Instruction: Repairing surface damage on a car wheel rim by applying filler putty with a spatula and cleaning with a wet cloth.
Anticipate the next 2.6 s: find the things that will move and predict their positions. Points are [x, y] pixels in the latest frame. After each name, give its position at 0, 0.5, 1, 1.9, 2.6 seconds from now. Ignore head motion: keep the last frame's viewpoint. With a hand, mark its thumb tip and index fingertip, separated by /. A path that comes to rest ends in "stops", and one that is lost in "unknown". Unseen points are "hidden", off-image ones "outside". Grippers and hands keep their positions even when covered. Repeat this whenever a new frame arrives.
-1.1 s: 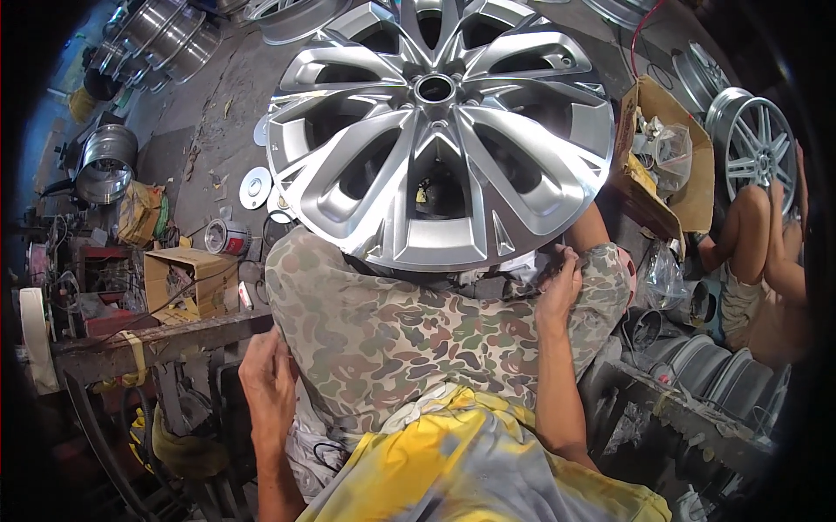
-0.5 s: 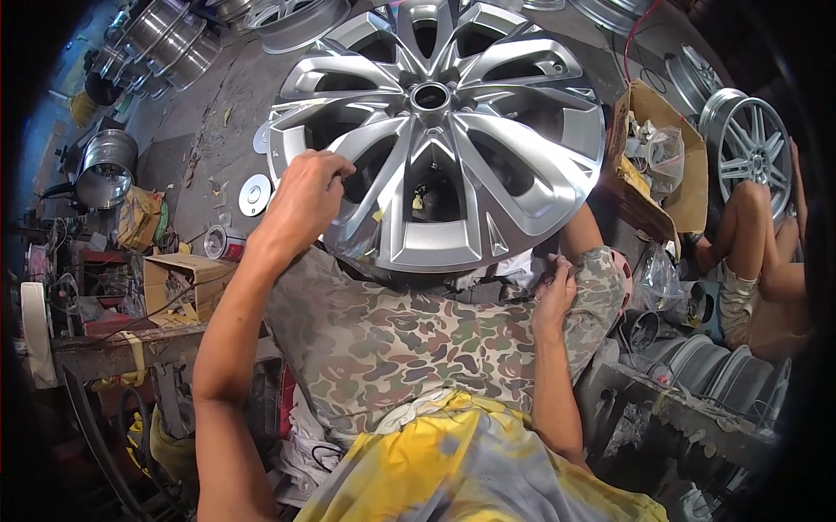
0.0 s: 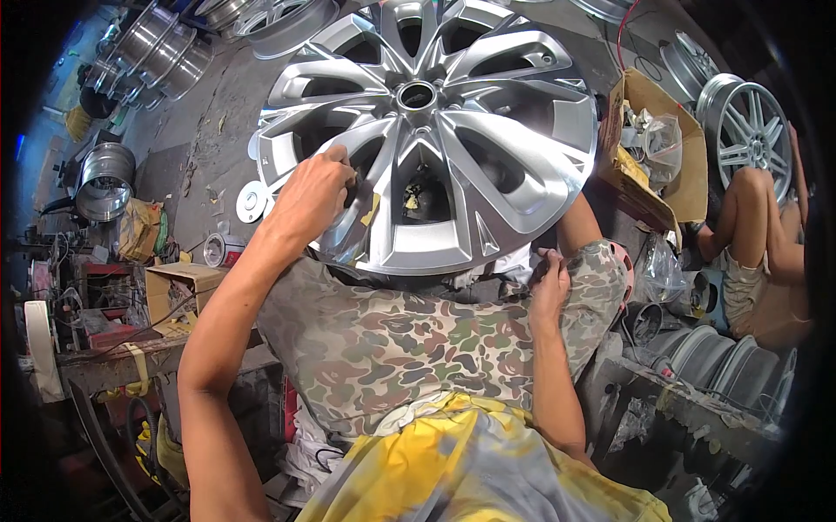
left hand: [340, 191]/[348, 181] [349, 189]/[356, 178] [343, 190]/[354, 177] [347, 184]/[350, 179] [317, 106]/[302, 117]
right hand: [555, 250]/[539, 252] [549, 250]/[535, 251] [547, 249]/[530, 253] [541, 245]/[529, 252] [561, 234]/[548, 250]

